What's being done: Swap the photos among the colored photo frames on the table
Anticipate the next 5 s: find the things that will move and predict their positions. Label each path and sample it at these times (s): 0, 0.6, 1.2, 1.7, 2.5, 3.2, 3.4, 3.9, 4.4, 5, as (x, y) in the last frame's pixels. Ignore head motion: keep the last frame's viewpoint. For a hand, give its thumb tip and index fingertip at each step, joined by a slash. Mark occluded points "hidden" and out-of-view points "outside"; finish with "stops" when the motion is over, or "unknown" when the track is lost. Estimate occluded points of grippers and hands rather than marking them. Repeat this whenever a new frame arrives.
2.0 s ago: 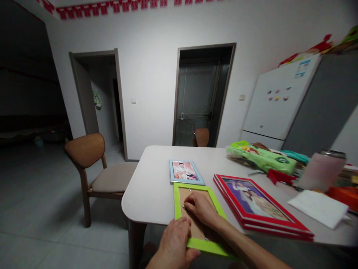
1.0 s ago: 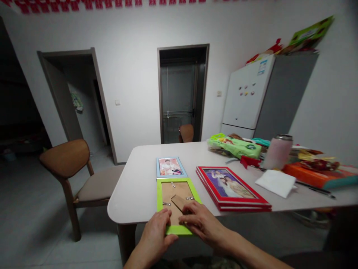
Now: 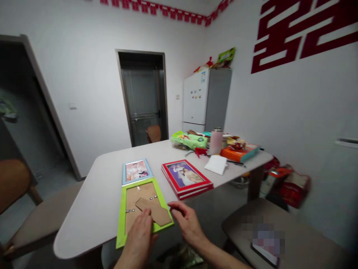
lime green photo frame: (143, 208) (143, 187) (145, 179) (184, 171) (186, 175) stops
light blue photo frame: (136, 171) (136, 171) (136, 171) (136, 171) (136, 171) (142, 194) (132, 183) (133, 204) (134, 208) (137, 208)
pink wedding photo with cream back: (136, 170) (136, 170) (136, 170) (136, 170) (137, 171) (144, 192) (131, 173) hidden hidden hidden
left hand: (151, 234)/(155, 221) (139, 203)/(134, 197) (140, 186)/(129, 178) (181, 188)/(182, 183) (138, 203)/(137, 192) (154, 213)/(155, 200) (134, 191)/(132, 183) (122, 236)/(110, 222) (130, 239)/(133, 227) (129, 240)/(131, 229)
right hand: (171, 211)/(166, 208) (141, 208)/(128, 216) (152, 196)/(155, 187) (201, 169)/(199, 165) (142, 186)/(138, 180) (165, 187)/(162, 182) (154, 190)/(151, 182) (147, 216)/(140, 207) (142, 220)/(136, 219) (149, 199)/(146, 195)

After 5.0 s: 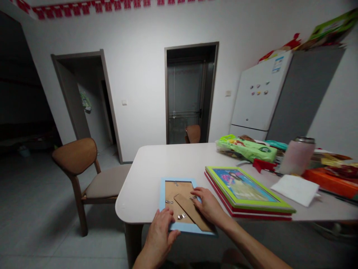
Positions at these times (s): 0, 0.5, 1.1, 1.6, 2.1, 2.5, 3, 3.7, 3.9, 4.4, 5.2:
light blue photo frame: (185, 205) (185, 205) (184, 204) (183, 205) (185, 206) (184, 204) (189, 217) (188, 203) (187, 203) (191, 203) (186, 204)
brown backing board of the blue frame: (184, 203) (184, 204) (183, 203) (182, 204) (184, 205) (183, 204) (178, 191) (152, 196) (146, 204) (147, 203) (136, 204)
left hand: (175, 231)/(178, 222) (176, 232)/(177, 220) (176, 234)/(177, 216) (177, 234)/(178, 221) (178, 235)/(179, 220) (177, 234)/(178, 217) (169, 205)/(167, 195) (142, 200)/(141, 197) (136, 205)/(134, 203) (144, 203)/(144, 194) (197, 218)/(196, 197)
right hand: (194, 199)/(190, 195) (196, 195)/(191, 195) (169, 199)/(169, 202) (178, 188)/(178, 186) (180, 190)/(178, 183) (189, 208)/(185, 200) (185, 198)/(183, 194) (197, 197)/(194, 188) (203, 201)/(202, 191) (207, 198)/(205, 184) (198, 197)/(193, 186)

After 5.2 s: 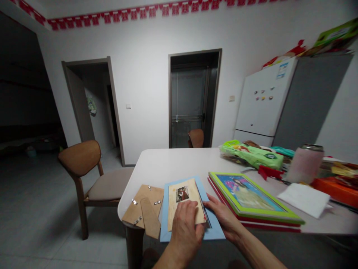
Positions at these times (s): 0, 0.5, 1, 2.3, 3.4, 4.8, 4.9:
light blue photo frame: (189, 209) (195, 213) (193, 213) (196, 215) (194, 213) (188, 211) (188, 210)
brown backing board of the blue frame: (145, 208) (145, 208) (145, 208) (145, 208) (145, 206) (189, 211) (189, 210)
pink wedding photo with cream back: (185, 203) (163, 206) (166, 209) (192, 208) (193, 211) hidden hidden
left hand: (199, 224)/(199, 203) (150, 213)/(148, 203) (157, 229)/(157, 211) (191, 242)/(187, 215) (133, 232)/(135, 209) (196, 250)/(190, 229) (193, 245)/(189, 225)
right hand: (201, 202)/(196, 191) (212, 208)/(211, 199) (200, 207)/(198, 196) (201, 196)/(194, 195) (159, 213)/(159, 203) (200, 207)/(195, 201) (198, 204)/(196, 203)

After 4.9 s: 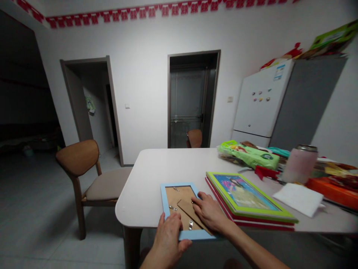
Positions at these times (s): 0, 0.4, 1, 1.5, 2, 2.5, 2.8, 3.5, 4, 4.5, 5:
lime green photo frame: (246, 194) (246, 194) (246, 194) (246, 194) (246, 194) (246, 194) (246, 194) (246, 194) (246, 194) (213, 186) (178, 168)
light blue photo frame: (185, 210) (187, 211) (185, 208) (185, 211) (186, 213) (187, 217) (187, 218) (223, 179) (248, 188) (213, 179) (177, 163)
brown backing board of the blue frame: (185, 209) (186, 210) (184, 207) (184, 210) (182, 212) (183, 216) (187, 217) hidden hidden hidden hidden
pink wedding photo with cream back: hidden hidden hidden hidden hidden hidden hidden (223, 178) (247, 187) (212, 177) (177, 162)
stack of red photo frames: (248, 220) (248, 220) (248, 220) (248, 220) (248, 220) (248, 220) (248, 220) (248, 220) (248, 220) (216, 201) (180, 180)
left hand: (190, 244)/(186, 224) (187, 243)/(182, 217) (185, 239)/(182, 220) (184, 244)/(181, 224) (183, 248)/(181, 226) (182, 257)/(180, 227) (182, 239)/(185, 226) (217, 185)/(198, 172) (238, 203)/(225, 187) (199, 199)/(199, 185) (168, 177)/(166, 171)
right hand: (195, 204)/(193, 202) (198, 210)/(194, 204) (192, 242)/(183, 229) (178, 211)/(171, 209) (175, 204)/(172, 204) (179, 191)/(181, 192) (181, 189)/(183, 191) (235, 187)/(227, 182) (263, 188)/(261, 191) (228, 183)/(225, 186) (193, 165)/(193, 164)

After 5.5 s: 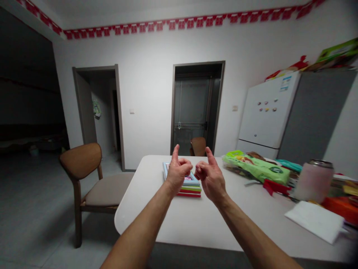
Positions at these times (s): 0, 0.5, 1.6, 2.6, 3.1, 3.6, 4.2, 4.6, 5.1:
light blue photo frame: (183, 177) (183, 177) (193, 186) (196, 233) (194, 232) (191, 230) (191, 227) (191, 228) (192, 224)
brown backing board of the blue frame: hidden hidden hidden (195, 231) (193, 231) (191, 229) (191, 226) (190, 227) (192, 223)
pink wedding photo with cream back: (186, 177) (186, 177) (195, 186) hidden hidden hidden hidden hidden hidden
left hand: (190, 166)/(177, 148) (178, 151)/(187, 163) (191, 196)/(187, 190) outside/(211, 256) outside/(185, 252) outside/(186, 253) outside/(187, 252) outside/(188, 250) outside/(191, 249)
right hand: (199, 165)/(206, 148) (206, 156)/(200, 168) (196, 190)/(194, 180) (216, 230)/(213, 222) (206, 222)/(202, 221) (199, 253)/(191, 247) (181, 227)/(178, 226) (179, 219)/(177, 217) (199, 234)/(196, 218)

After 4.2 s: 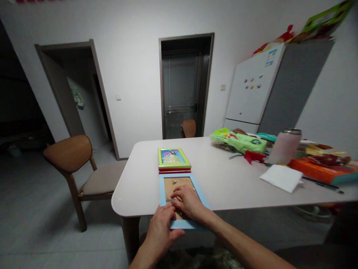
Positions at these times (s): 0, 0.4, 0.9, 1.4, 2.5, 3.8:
light blue photo frame: (182, 199) (182, 199) (184, 196) (191, 201) (193, 198) (190, 199)
brown backing board of the blue frame: (182, 198) (179, 199) (181, 196) (166, 191) (136, 200) (136, 200)
pink wedding photo with cream back: hidden hidden hidden (187, 178) (189, 192) (163, 184)
left hand: (183, 233)/(179, 219) (185, 236)/(180, 217) (187, 232)/(183, 215) (158, 194)/(154, 186) (200, 218)/(189, 195) (161, 194)/(157, 186)
right hand: (174, 200)/(171, 200) (172, 194)/(170, 193) (190, 203)/(187, 191) (176, 195)/(172, 185) (205, 188)/(204, 175) (194, 185)/(193, 181)

